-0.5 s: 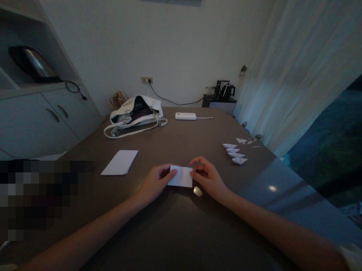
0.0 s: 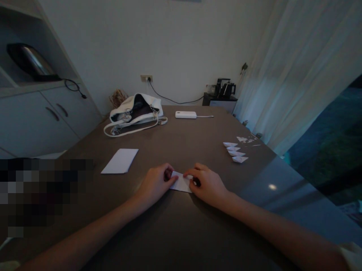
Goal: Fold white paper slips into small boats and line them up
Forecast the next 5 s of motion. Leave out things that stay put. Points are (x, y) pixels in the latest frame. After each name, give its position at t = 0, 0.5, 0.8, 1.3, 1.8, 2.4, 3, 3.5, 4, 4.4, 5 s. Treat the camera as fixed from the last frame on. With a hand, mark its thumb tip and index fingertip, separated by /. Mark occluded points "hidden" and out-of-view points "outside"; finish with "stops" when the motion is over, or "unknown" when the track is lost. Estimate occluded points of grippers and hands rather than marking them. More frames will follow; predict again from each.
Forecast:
left hand: (177, 177)/(174, 175) (177, 178)/(178, 179) (177, 181)/(183, 181) (175, 183)/(181, 186) (175, 182)/(180, 186) (177, 174)/(181, 174) (175, 178)/(178, 177) (172, 177)/(176, 178) (175, 181)/(179, 182) (177, 184)/(180, 186) (180, 191)/(185, 186)
right hand: (193, 182)/(184, 177) (191, 182)/(183, 178) (191, 182)/(183, 178) (191, 181)/(183, 178) (190, 181)/(184, 180) (191, 182)/(185, 180) (192, 183)/(184, 180) (188, 180)/(184, 181) (185, 173)/(186, 176) (189, 172)/(193, 173) (188, 174)/(188, 173)

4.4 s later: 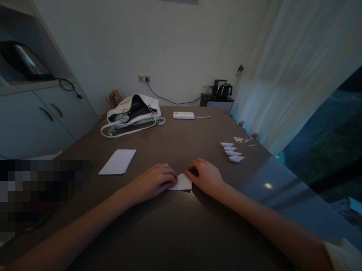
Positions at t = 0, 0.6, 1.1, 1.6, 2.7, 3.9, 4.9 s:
left hand: (174, 184)/(177, 185) (177, 190)/(182, 185) (177, 190)/(181, 187) (177, 190)/(181, 187) (178, 189)/(181, 184) (177, 190)/(184, 179) (174, 180)/(174, 182)
right hand: (186, 172)/(190, 172) (185, 174)/(185, 173) (184, 181)/(185, 183) (188, 183)/(184, 187) (192, 183)/(185, 184) (187, 192)/(186, 185) (184, 180)/(184, 181)

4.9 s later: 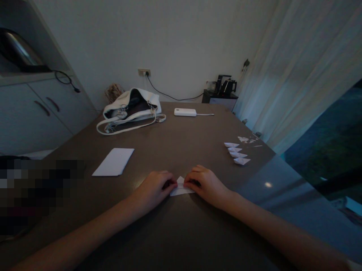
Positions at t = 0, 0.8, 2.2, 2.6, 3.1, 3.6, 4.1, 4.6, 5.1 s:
left hand: (175, 185)/(175, 187) (172, 189)/(176, 192) (176, 187)/(175, 186) (177, 187)/(178, 183) (178, 196)/(179, 196) (178, 190)/(177, 194) (178, 189)/(177, 187) (180, 196)/(181, 196) (163, 194)/(172, 200)
right hand: (185, 184)/(185, 186) (196, 183)/(185, 190) (189, 187)/(186, 181) (186, 188)/(185, 182) (191, 195)/(190, 197) (191, 190)/(190, 186) (192, 188)/(192, 186) (197, 190)/(185, 195) (212, 188)/(199, 196)

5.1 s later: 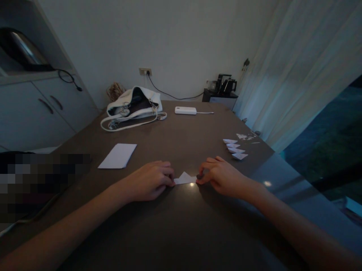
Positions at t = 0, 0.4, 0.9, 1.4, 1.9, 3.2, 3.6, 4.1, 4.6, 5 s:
folded white paper slip: (184, 178) (186, 179) (186, 176) (189, 179) (189, 186) (186, 178) (187, 178) (191, 182) (191, 181) (188, 179)
left hand: (165, 184)/(173, 190) (176, 185)/(176, 185) (179, 178)/(178, 180) (186, 180)/(186, 182) (189, 182)/(190, 181) (187, 178)/(184, 176) (187, 178)/(185, 174) (191, 185)/(190, 179) (191, 186)/(191, 181) (186, 178)/(187, 174)
right hand: (210, 179)/(198, 186) (196, 185)/(192, 180) (194, 173)/(191, 174) (191, 174)/(190, 163) (191, 178)/(198, 166) (185, 182)/(187, 175) (188, 180)/(188, 174) (191, 184)/(188, 175) (190, 185)/(188, 174) (187, 176)/(188, 172)

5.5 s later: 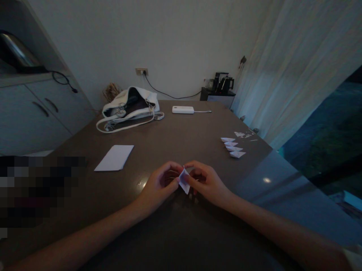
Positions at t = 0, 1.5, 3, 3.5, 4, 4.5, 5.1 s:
folded white paper slip: (184, 181) (185, 178) (183, 181) (183, 185) (182, 186) (179, 188) (182, 185)
left hand: (183, 178)/(185, 174) (181, 178)/(183, 178) (180, 174)/(181, 176) (185, 181)/(184, 185) stops
right hand: (183, 177)/(181, 172) (182, 181)/(185, 181) stops

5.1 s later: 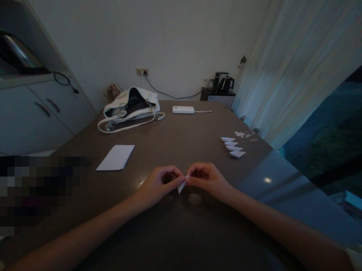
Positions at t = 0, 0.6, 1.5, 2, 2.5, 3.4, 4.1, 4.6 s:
folded white paper slip: (183, 184) (183, 183) (185, 175) (182, 178) (184, 186) (181, 189) stops
left hand: (186, 178)/(184, 184) (186, 183)/(182, 187) (182, 180)/(184, 178) (182, 183)/(181, 180) (189, 191)/(183, 191) (183, 182)/(177, 190) (185, 180)/(181, 184) (181, 181)/(178, 186)
right hand: (185, 181)/(187, 180) (186, 177)/(188, 178) (193, 173)/(193, 173) (189, 192)/(186, 182) (186, 183)/(185, 182) (183, 182)/(184, 185) stops

